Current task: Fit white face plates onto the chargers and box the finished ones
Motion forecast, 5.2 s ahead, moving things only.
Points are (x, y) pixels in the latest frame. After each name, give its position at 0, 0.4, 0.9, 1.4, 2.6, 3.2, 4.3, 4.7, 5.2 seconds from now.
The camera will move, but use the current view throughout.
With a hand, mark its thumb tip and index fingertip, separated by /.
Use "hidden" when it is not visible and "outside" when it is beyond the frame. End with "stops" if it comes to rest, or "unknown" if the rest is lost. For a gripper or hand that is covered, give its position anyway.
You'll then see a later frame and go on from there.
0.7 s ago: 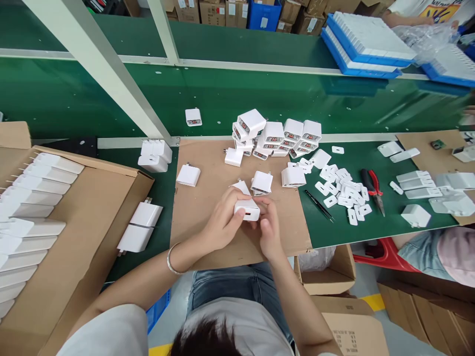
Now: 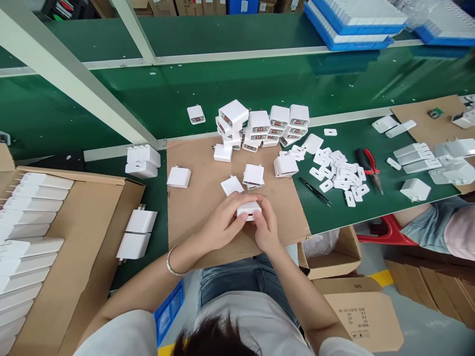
white USB charger: (249, 211) (250, 209) (250, 210) (253, 212) (253, 209) (255, 211) (257, 215) stops
left hand: (249, 214)/(259, 200) (242, 209)/(258, 198) (249, 210)/(260, 201) (246, 208)/(262, 202) (251, 214)/(261, 199) (254, 221)/(249, 206) (254, 228)/(245, 219) (257, 226)/(245, 220) (259, 220)/(246, 219)
right hand: (252, 211)/(249, 199) (255, 209)/(250, 200) (253, 211)/(251, 201) (255, 209)/(251, 201) (260, 208)/(251, 199) (265, 217)/(256, 200) (265, 221)/(254, 204) (261, 225)/(256, 205) (262, 220)/(259, 204)

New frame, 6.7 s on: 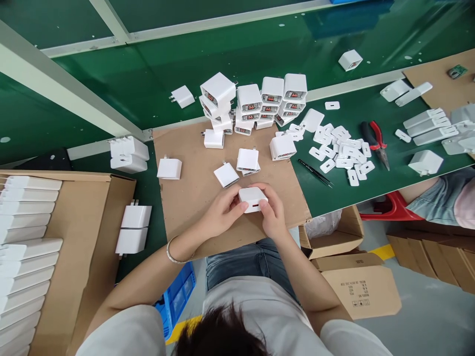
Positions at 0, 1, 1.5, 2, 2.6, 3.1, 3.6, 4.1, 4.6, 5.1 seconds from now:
white USB charger: (252, 199) (196, 171) (199, 170) (199, 170) (199, 170) (201, 172) (199, 168) (196, 163) stops
white USB charger: (183, 97) (183, 97) (183, 97) (195, 45) (210, 199) (225, 212) stops
left hand: (251, 202)/(242, 206) (194, 178)/(187, 165) (209, 90)/(206, 77) (181, 68)/(174, 67) (218, 199)/(203, 187) (210, 179)/(203, 158) (209, 173)/(203, 159) (204, 168)/(198, 154) (207, 165)/(205, 151) (225, 210)/(219, 184)
right hand: (260, 199)/(251, 190) (252, 198)/(246, 187) (250, 198)/(242, 193) (250, 197)/(241, 194) (250, 199)/(240, 199) (251, 199)/(241, 200) (251, 200)/(241, 200) (250, 201)/(240, 201) (250, 200)/(241, 198) (338, 169)/(321, 162)

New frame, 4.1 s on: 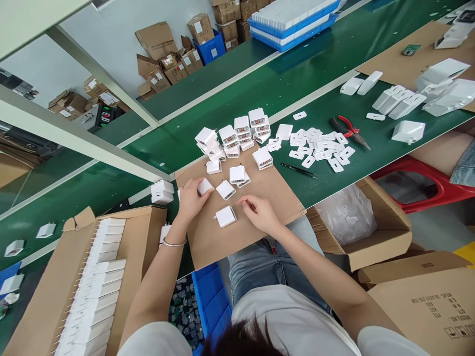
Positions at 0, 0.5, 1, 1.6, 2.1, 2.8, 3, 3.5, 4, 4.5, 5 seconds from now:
white USB charger: (226, 217) (226, 217) (226, 215) (238, 204) (235, 200) (233, 200) (220, 196) (234, 204) (232, 204) (243, 202) (248, 203)
white face plate: hidden hidden hidden (313, 165) (312, 163) (269, 190) (258, 197) (245, 203) (234, 203) (244, 205) (249, 207)
left hand: (211, 189)/(205, 180) (213, 186)/(210, 177) (228, 216)/(220, 197) (243, 214)/(236, 196) (242, 207)/(231, 191) (243, 204)/(235, 194) (234, 199)/(222, 192) (231, 208)/(239, 201) (228, 203)/(236, 199) (231, 205)/(245, 196) (237, 201)/(252, 195)
right hand: (244, 204)/(238, 206) (244, 203)/(238, 204) (318, 162)/(303, 160) (316, 166)/(312, 163) (314, 164)/(309, 161) (273, 187)/(270, 184) (259, 199)/(257, 196) (247, 206)/(243, 197) (237, 208)/(235, 197) (246, 205)/(253, 207) (249, 207)/(258, 206)

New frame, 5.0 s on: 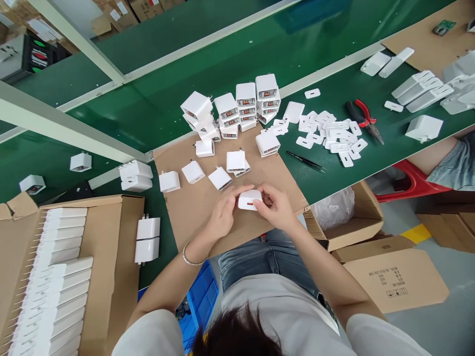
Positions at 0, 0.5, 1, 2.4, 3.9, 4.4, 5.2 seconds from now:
white USB charger: (250, 200) (253, 196) (254, 195) (259, 195) (259, 198) (255, 202) (248, 206)
white face plate: (249, 204) (253, 207) (253, 206) (259, 207) (260, 210) hidden hidden
left hand: (237, 197)/(253, 189) (249, 205)/(247, 187) (250, 202)/(249, 188) (256, 209)/(250, 187) (256, 213)/(251, 190) (254, 216)/(250, 189) (253, 217)/(252, 190)
right hand: (250, 203)/(259, 202) (254, 203)/(257, 193) (254, 202)/(258, 192) (261, 203)/(260, 188) (260, 210)/(262, 193) (259, 214)/(259, 193) (241, 213)/(244, 188)

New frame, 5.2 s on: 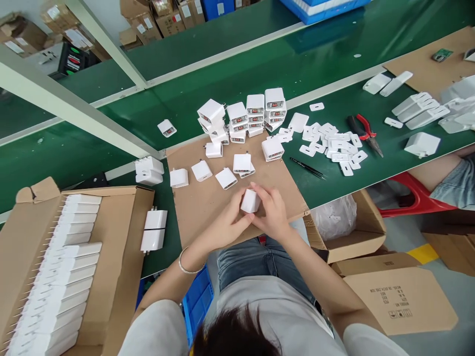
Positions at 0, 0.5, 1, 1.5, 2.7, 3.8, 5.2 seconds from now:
white USB charger: (251, 202) (189, 172) (193, 163) (191, 168) stops
open white USB charger: (167, 129) (167, 129) (167, 129) (196, 97) (227, 209) (236, 199) (244, 209)
white face plate: hidden hidden hidden hidden (268, 184) (258, 184) (258, 184)
black tweezers: (307, 168) (307, 168) (307, 168) (307, 168) (307, 168) (311, 163) (286, 211)
left hand: (255, 213)/(255, 189) (196, 168)/(185, 159) (189, 159)/(191, 157) (202, 106)/(195, 107) (234, 191)/(258, 190) (262, 208)/(252, 195) (260, 215)/(257, 204)
right hand: (244, 210)/(248, 186) (250, 206)/(247, 191) (259, 202)/(252, 199) (272, 188)/(266, 186) (275, 189)/(275, 180) (312, 165)/(316, 167) (273, 216)/(268, 213)

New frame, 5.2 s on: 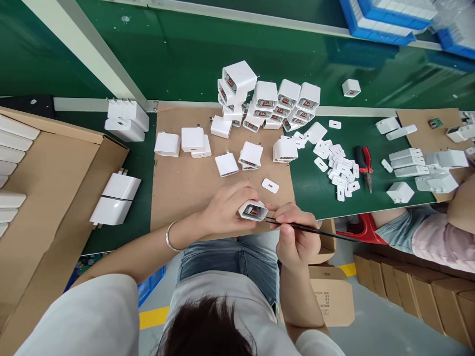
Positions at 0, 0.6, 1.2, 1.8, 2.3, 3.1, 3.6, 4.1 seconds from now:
right hand: (284, 227)/(279, 223) (278, 225)/(275, 220) (281, 223)/(277, 221) (276, 221)/(275, 214) (273, 218)/(274, 213) (279, 219)/(276, 216) (281, 229)/(274, 225) (283, 228)/(276, 225)

